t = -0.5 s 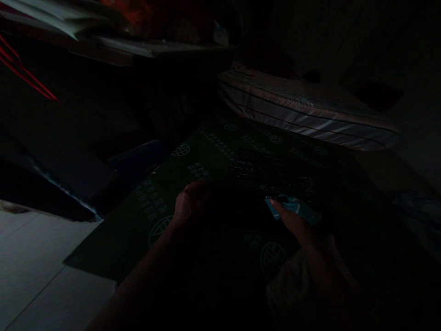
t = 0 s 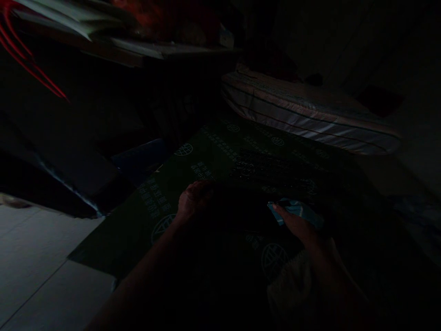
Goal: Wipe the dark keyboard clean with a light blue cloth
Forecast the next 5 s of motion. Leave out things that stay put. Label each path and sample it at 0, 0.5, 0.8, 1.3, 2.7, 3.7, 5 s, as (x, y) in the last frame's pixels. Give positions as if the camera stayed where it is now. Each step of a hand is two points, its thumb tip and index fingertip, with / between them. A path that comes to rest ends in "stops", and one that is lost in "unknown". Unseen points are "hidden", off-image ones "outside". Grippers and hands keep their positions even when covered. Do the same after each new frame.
light blue cloth: (295, 212) (288, 210) (288, 209) (286, 209) (277, 206) (270, 205) (272, 206)
right hand: (272, 203)/(271, 205) (268, 201)/(269, 200) (265, 200)/(266, 200) (265, 204)/(264, 205) (255, 201)/(257, 203) (246, 199)/(248, 204) (251, 200)/(254, 210)

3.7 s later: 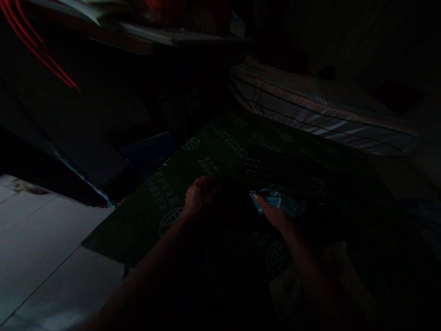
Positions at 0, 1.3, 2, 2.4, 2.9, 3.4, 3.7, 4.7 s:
light blue cloth: (278, 202) (280, 204) (314, 210) (315, 210) (316, 211) (315, 214) (316, 216) (311, 217)
right hand: (254, 195)/(255, 200) (259, 197)/(261, 207) (294, 202)/(295, 209) unknown

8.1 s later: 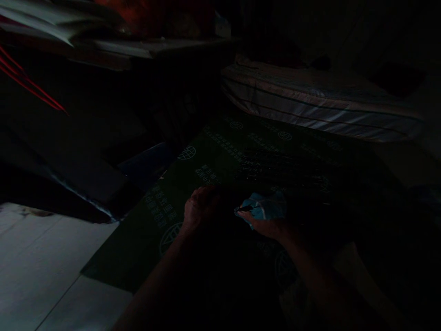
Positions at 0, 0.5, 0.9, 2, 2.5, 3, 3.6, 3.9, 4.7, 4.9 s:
light blue cloth: (263, 207) (260, 208) (248, 205) (240, 199) (236, 198) (235, 198) (243, 194) (247, 191) (242, 195) (250, 194)
left hand: (217, 196)/(217, 189) (217, 196)/(217, 189) (210, 194)/(215, 188) (202, 187)/(201, 182) (198, 184)/(207, 192) (199, 184)/(208, 191) (199, 183)/(207, 189) (200, 183)/(208, 192) (211, 195)/(212, 187) (212, 195)/(214, 189)
right hand: (239, 211)/(245, 219) (236, 212)/(243, 219) (223, 211)/(231, 218) (215, 204)/(223, 212) (211, 203)/(217, 211) (211, 209)/(210, 211) unknown

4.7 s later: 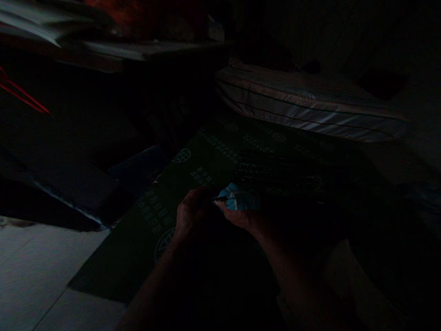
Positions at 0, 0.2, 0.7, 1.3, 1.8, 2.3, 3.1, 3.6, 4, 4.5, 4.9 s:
light blue cloth: (239, 198) (247, 196) (261, 198) (250, 197) (270, 195) (274, 197) (288, 200) (308, 199) (304, 199) stops
right hand: (216, 200)/(224, 210) (223, 200)/(232, 209) (241, 198)/(245, 206) (231, 197)/(236, 206) (252, 196)/(257, 204) (256, 197)/(260, 204) (270, 197)/(271, 203) (288, 196)/(289, 201) (286, 195)/(286, 201) stops

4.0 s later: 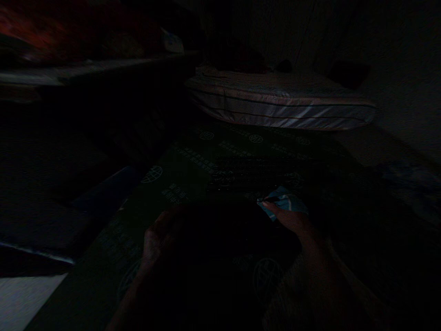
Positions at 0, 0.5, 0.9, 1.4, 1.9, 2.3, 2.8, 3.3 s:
light blue cloth: (283, 202) (281, 201) (281, 202) (279, 203) (280, 203) (281, 202) (269, 208) (270, 208)
right hand: (264, 202)/(266, 206) (261, 202)/(265, 208) (261, 202)/(265, 207) (260, 203)/(264, 208) (260, 203)/(264, 209) (261, 201)/(264, 206) (252, 207)/(254, 210) (247, 212)/(249, 215)

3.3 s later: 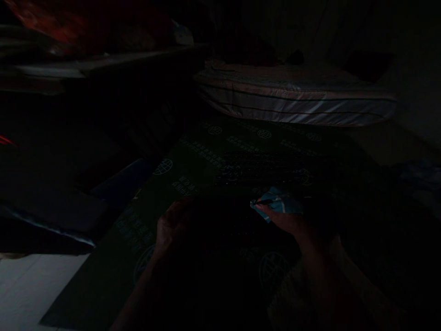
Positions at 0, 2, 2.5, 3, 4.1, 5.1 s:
light blue cloth: (276, 202) (292, 198) (287, 198) (289, 199) (296, 200) (297, 198)
right hand: (254, 205)/(255, 209) (273, 197)/(274, 201) (267, 197)/(270, 204) (268, 196)/(271, 203) (278, 196)/(279, 203) (278, 194)/(280, 200)

